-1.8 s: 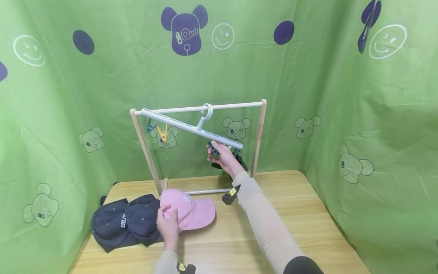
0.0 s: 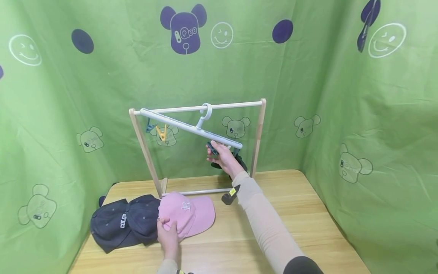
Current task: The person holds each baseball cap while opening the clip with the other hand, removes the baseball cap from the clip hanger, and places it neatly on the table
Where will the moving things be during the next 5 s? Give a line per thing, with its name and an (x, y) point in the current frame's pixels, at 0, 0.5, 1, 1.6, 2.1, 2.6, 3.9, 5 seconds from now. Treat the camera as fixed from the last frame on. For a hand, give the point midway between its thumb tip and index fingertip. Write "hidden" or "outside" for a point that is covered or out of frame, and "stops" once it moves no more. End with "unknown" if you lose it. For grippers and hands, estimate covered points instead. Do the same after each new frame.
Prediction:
left hand: (184, 219) (184, 220) (182, 221) (177, 219) (172, 213) (179, 204) (208, 181) (221, 177)
right hand: (220, 143) (220, 143) (220, 143) (219, 143) (221, 145) (225, 150) (247, 147) (246, 145)

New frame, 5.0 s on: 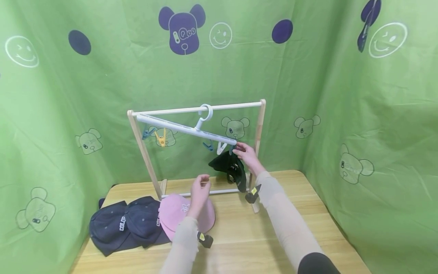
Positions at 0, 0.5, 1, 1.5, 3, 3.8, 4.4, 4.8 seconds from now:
dark green baseball cap: (231, 167) (232, 169) (231, 169) (232, 172) (228, 186) (230, 189) stops
left hand: (221, 178) (222, 180) (229, 179) (235, 178) (231, 174) (233, 176) stops

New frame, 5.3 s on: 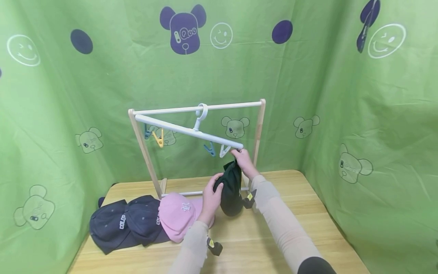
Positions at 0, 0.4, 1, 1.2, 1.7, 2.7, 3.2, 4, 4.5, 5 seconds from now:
dark green baseball cap: (230, 189) (230, 189) (229, 197) (228, 198) (225, 200) (217, 201) (217, 204) (218, 208) stops
pale blue clip hanger: (194, 133) (195, 133) (197, 132) (198, 132) (198, 132) (199, 131) (200, 131) (202, 130) stops
left hand: (234, 177) (234, 178) (234, 180) (232, 181) (226, 182) (213, 188) (212, 195) (212, 203) (211, 207) (211, 211)
right hand: (241, 151) (242, 150) (244, 151) (244, 151) (246, 153) (245, 154) (245, 155) (245, 156) (245, 155) (249, 156)

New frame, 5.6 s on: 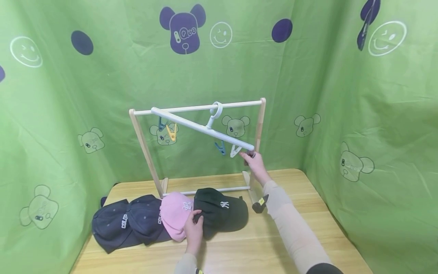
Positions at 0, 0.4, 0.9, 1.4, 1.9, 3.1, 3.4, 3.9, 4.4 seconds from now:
pale blue clip hanger: (207, 130) (208, 130) (209, 131) (215, 125) (213, 127) (215, 127) (215, 127) stops
right hand: (252, 155) (254, 154) (256, 152) (259, 152) (261, 151) (263, 153) (264, 153) (267, 153) (270, 153)

